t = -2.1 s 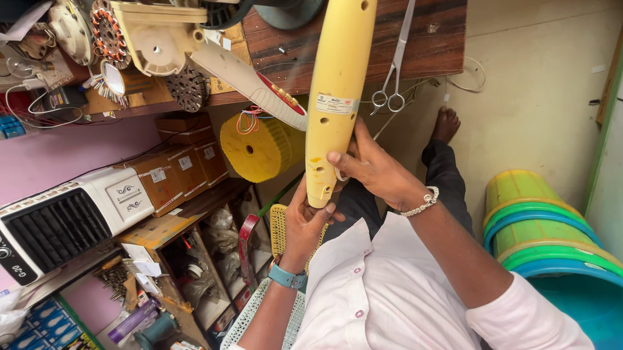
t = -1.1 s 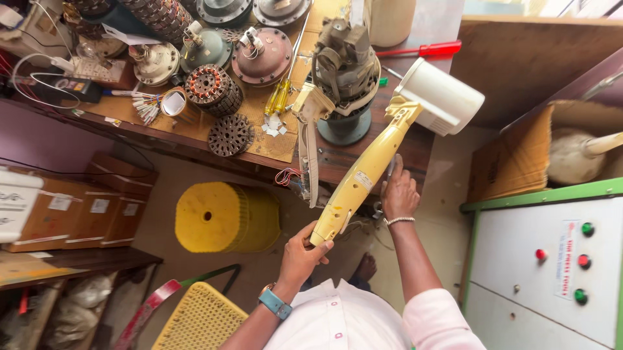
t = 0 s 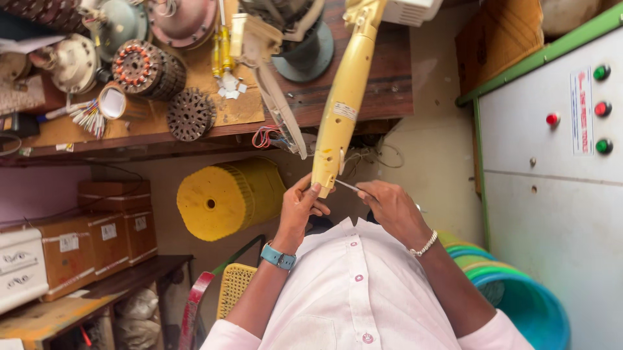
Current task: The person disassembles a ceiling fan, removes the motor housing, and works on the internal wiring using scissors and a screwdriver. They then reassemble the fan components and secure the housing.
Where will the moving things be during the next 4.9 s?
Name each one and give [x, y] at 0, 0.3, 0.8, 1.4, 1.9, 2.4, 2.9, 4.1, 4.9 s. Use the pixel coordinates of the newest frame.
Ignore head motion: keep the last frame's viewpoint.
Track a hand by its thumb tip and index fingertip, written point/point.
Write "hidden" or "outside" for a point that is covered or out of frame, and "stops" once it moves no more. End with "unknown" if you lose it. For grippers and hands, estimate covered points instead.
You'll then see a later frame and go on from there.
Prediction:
yellow fan stand with white motor housing: [352, 78] [352, 81] [349, 85] [349, 92] [347, 84] [345, 82] [350, 87] stops
steel scissors: [358, 191] [360, 186] [332, 186] [390, 194] [421, 232] [416, 229] [440, 200] [385, 101] [378, 108]
left hand: [319, 184]/[323, 172] [316, 187]/[321, 175] [304, 193]/[302, 175] [307, 191]/[305, 174] [303, 186]/[300, 181] [298, 188]/[298, 186] [309, 194]/[308, 189] [352, 174]/[350, 161] [306, 143]/[324, 130]
right hand: [362, 192]/[360, 185] [359, 188]/[357, 185] [341, 201]/[339, 189] [394, 203]/[378, 202] [416, 219]/[412, 206] [415, 226]/[414, 218] [431, 212]/[436, 190] [399, 81]/[399, 70] [507, 68]/[505, 62]

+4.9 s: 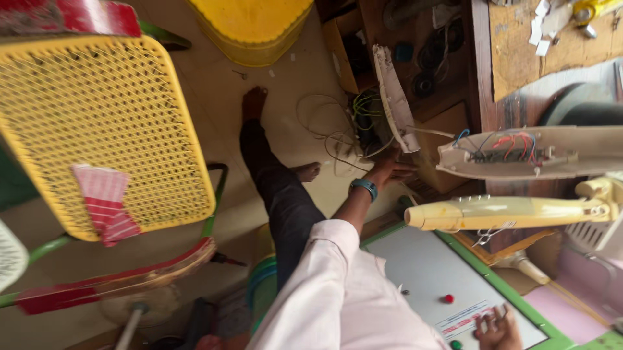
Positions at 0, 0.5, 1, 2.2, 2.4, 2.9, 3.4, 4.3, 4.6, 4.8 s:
cream fan stand cover with cord: [394, 99] [391, 77] [358, 86] [352, 103] [371, 106] [453, 133] [437, 123] [414, 103] [399, 99] [367, 88]
left hand: [407, 129]/[412, 135] [396, 99]/[409, 91] [394, 130]/[355, 102] [354, 176]/[338, 137] [367, 192]/[338, 131] [407, 223]/[394, 148] [402, 206]/[391, 191] [402, 219]/[409, 181] [391, 186]/[395, 161] [373, 180]/[375, 142]
right hand: [514, 294]/[508, 282] [497, 281]/[491, 277] [490, 282]/[483, 272] [401, 251]/[395, 242] [409, 252]/[400, 240] [442, 208]/[431, 177] [469, 166]/[449, 139] [456, 206]/[440, 166] [458, 201]/[447, 182] [512, 238]/[507, 224]

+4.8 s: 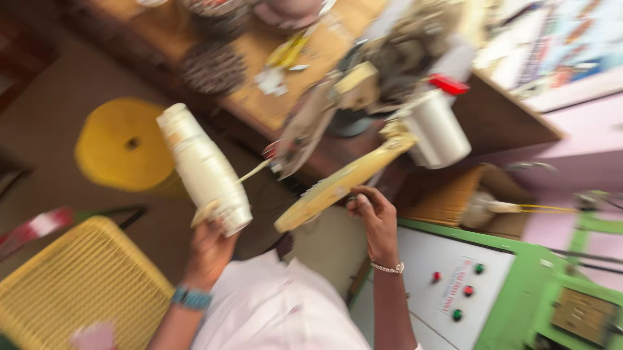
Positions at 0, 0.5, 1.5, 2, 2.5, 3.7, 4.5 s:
cream fan stand cover with cord: [204, 170] [212, 176] [207, 236] [209, 197] [224, 200] [237, 179] [240, 186]
long red screwdriver: [445, 84] [445, 84] [467, 82] [456, 143] [443, 222] [311, 279] [246, 254]
left hand: [220, 219]/[221, 196] [221, 204]/[222, 185] [243, 262]/[223, 245] [253, 239]/[240, 217] [243, 235]/[245, 217] [266, 253]/[262, 225] [266, 255]/[263, 226]
right hand: [360, 197]/[354, 190] [518, 183]/[510, 177] [510, 91]/[497, 84] unknown

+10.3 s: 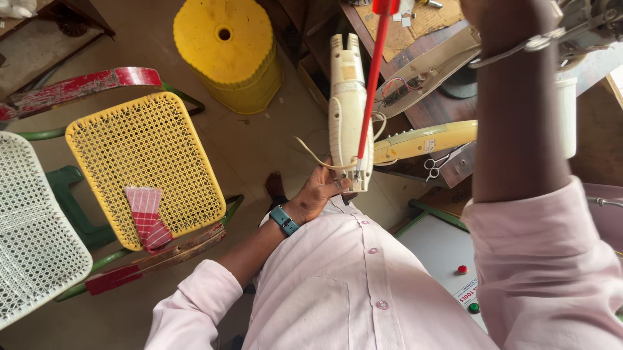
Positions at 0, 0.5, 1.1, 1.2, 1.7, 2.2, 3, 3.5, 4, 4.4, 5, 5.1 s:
cream fan stand cover with cord: [349, 115] [335, 107] [331, 100] [334, 105] [330, 106] [331, 106] [336, 103] [337, 98] [345, 110] [336, 103] [353, 114] [361, 119]
long red screwdriver: hidden [457, 54] [378, 165] [424, 216] [373, 163] [384, 165] [386, 169] [390, 168] [381, 174] [380, 176] [384, 181] [424, 174]
left hand: [352, 181]/[355, 158] [349, 170]/[349, 149] [349, 173]/[342, 154] [349, 175]/[343, 158] [348, 166]/[337, 150] [350, 165]/[343, 149] [354, 165]/[347, 145] [357, 165]/[351, 150] [355, 172]/[351, 152] [353, 168]/[348, 154] [357, 176]/[359, 158] [357, 179]/[362, 162]

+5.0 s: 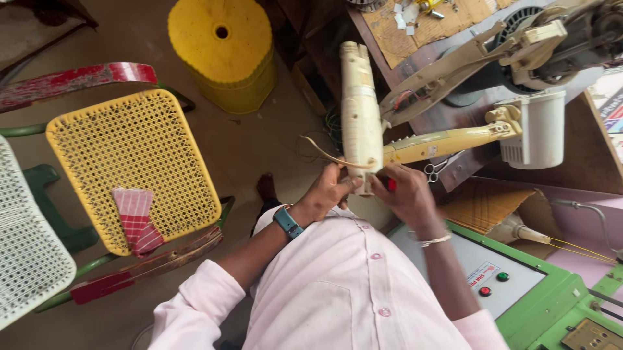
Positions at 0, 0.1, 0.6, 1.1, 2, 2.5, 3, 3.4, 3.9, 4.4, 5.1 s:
cream fan stand cover with cord: [361, 119] [369, 123] [366, 100] [364, 110] [362, 103] [368, 101] [381, 107] [384, 116] [381, 106] [390, 110] [381, 127]
long red screwdriver: [391, 185] [432, 178] [410, 187] [401, 184] [412, 185] [407, 191] [407, 217] [407, 238] [414, 218] [414, 203] [420, 205]
left hand: [364, 180]/[365, 162] [365, 183]/[368, 166] [367, 182]/[365, 159] [369, 181]/[362, 161] [372, 177]/[367, 159] [371, 181]/[368, 162] [377, 187]/[375, 163] [377, 192]/[368, 175] [377, 190]/[374, 170] [378, 196]/[377, 177] [383, 190]/[378, 168]
right hand: [371, 178]/[377, 174] [377, 185]/[379, 176] [385, 181]/[387, 174] [382, 177]/[386, 176] [388, 178]/[389, 171] [386, 183]/[390, 175] [389, 187]/[393, 183] [390, 187]/[391, 187] [391, 184]/[395, 183] [390, 191]/[398, 189] [399, 186]/[399, 186]

